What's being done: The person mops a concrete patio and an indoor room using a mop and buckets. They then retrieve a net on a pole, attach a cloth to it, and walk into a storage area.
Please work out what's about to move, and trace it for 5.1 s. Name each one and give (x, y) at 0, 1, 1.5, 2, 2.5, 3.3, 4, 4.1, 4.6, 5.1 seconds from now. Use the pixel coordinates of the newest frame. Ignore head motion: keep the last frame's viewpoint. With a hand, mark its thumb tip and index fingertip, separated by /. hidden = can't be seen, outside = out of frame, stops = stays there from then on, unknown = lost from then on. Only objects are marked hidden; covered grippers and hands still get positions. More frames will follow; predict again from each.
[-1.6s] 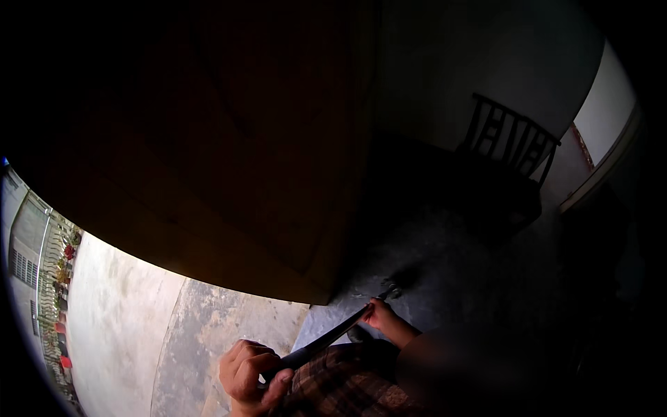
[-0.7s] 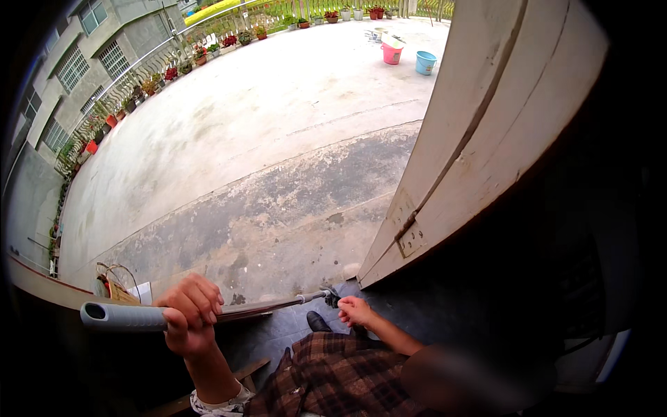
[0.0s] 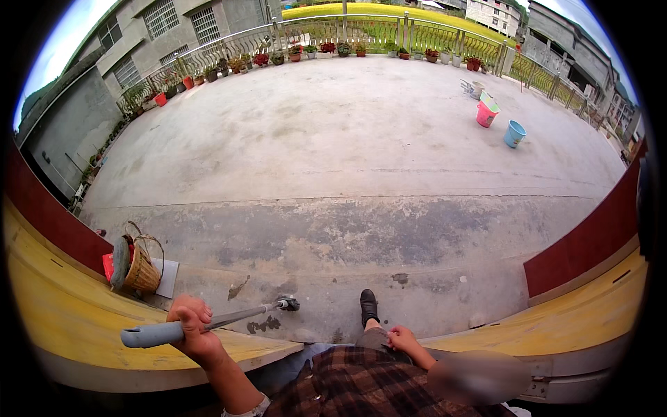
grey string mop with steel handle: (240, 315) (164, 203) (257, 135) (219, 126) (201, 114) (147, 140) (116, 160) (110, 166) (87, 181) (68, 200)
left hand: (181, 310)/(197, 325) (87, 184)/(109, 185) (110, 237)/(117, 238) (183, 262)/(188, 264) (150, 217)/(153, 220) (137, 222)/(140, 222) (100, 215)/(102, 216) (102, 223)/(104, 224) (101, 226)/(104, 227) (88, 239)/(90, 239)
right hand: (388, 333)/(389, 333) (225, 211)/(219, 202) (260, 164)/(263, 166) (233, 156)/(237, 158) (205, 146)/(208, 148) (150, 152)/(153, 153) (119, 169)/(120, 169) (115, 174)/(116, 174) (90, 188)/(91, 188) (73, 204)/(74, 204)

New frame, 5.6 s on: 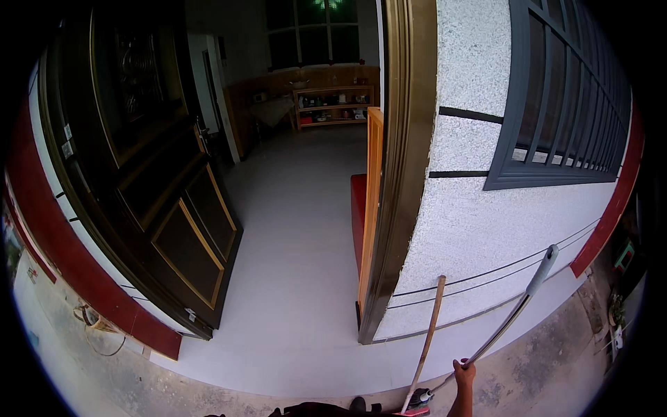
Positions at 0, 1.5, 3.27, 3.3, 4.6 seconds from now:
grey string mop with steel handle: (495, 337) (394, 410) (485, 302) (483, 306) (493, 275)
left hand: (221, 415)/outside (283, 394)/(267, 385) (269, 410)/(269, 402) (270, 409)/(270, 402) (287, 409)/(285, 404)
right hand: (458, 361)/(461, 362) (450, 379)/(465, 367) (497, 262)/(496, 262) (495, 266)/(494, 267) (491, 264)/(511, 249)

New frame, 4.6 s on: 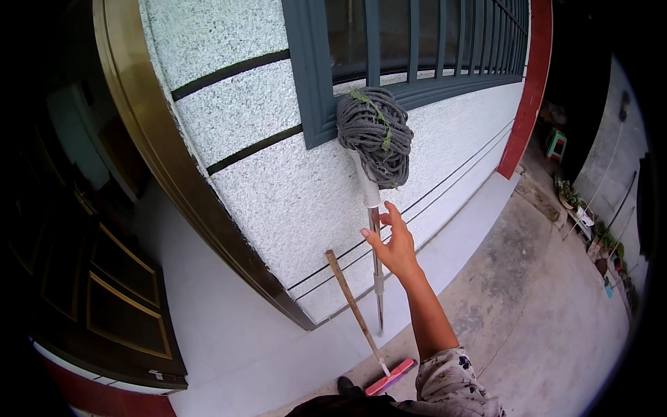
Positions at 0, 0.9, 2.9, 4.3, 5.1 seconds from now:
grey string mop with steel handle: (376, 242) (386, 246) (388, 295) hidden hidden
right hand: (368, 232)/(390, 204) (381, 229)/(387, 223) (386, 291)/(395, 283) outside outside

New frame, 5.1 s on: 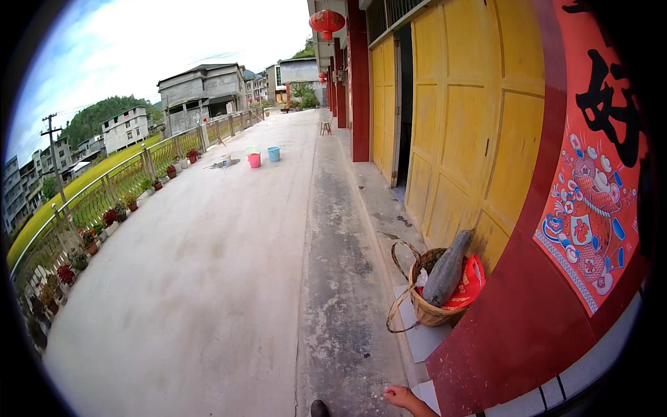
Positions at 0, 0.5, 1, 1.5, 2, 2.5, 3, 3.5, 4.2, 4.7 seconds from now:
left hand: outside (277, 298)/(273, 303) (249, 276)/(248, 284) (276, 216)/(275, 221) (302, 184)/(300, 188) (287, 183)/(287, 187) (302, 152)/(301, 155) (281, 159)/(282, 162) (290, 137)/(290, 139) (277, 143)/(277, 145)
right hand: (387, 395)/(388, 393) (384, 365)/(386, 369) (348, 246)/(350, 248) (355, 231)/(356, 234) (346, 174)/(346, 177) (334, 171)/(335, 173) (338, 172)/(338, 174) (313, 149)/(313, 150) (317, 151)/(317, 153) (300, 134)/(300, 135)

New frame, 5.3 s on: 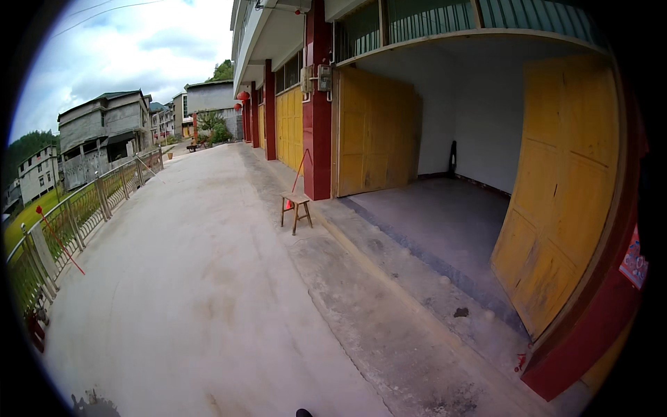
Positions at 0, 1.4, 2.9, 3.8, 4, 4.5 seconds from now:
left hand: outside (151, 284)/(152, 290) (130, 239)/(132, 242) (137, 209)/(138, 212) (133, 213)/(133, 215) (137, 199)/(137, 201)
right hand: outside (229, 298)/(232, 300) (167, 217)/(169, 219) (165, 207)/(166, 209) (159, 199)/(159, 200) (169, 204)/(169, 206)

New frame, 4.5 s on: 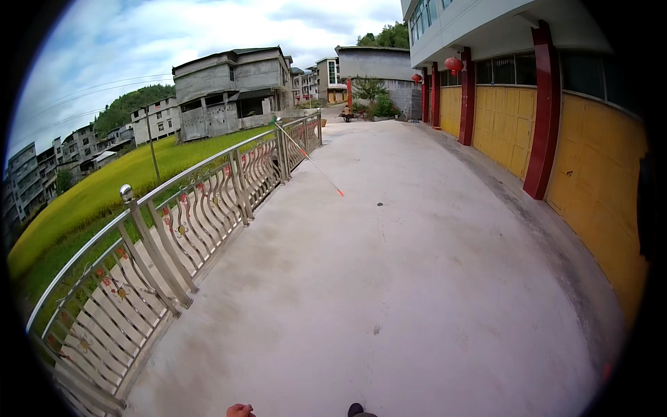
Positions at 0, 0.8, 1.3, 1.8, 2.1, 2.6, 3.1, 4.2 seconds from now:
long orange-trimmed pole with green net head: (305, 154) (305, 154) (305, 154) (305, 154) (305, 154) (305, 154) (305, 154) (304, 132)
left hand: (248, 409)/(250, 412) (241, 303)/(243, 310) (261, 219)/(262, 224) (254, 216)/(254, 220) (254, 199)/(255, 202) (283, 162)/(283, 166) (283, 148)/(283, 150) (292, 126)/(294, 128)
right hand: outside (323, 269)/(324, 271) (337, 262)/(339, 267) (300, 193)/(301, 195) (310, 202)/(313, 205) (315, 186)/(316, 189) (318, 167)/(319, 170) (315, 155)/(317, 156)

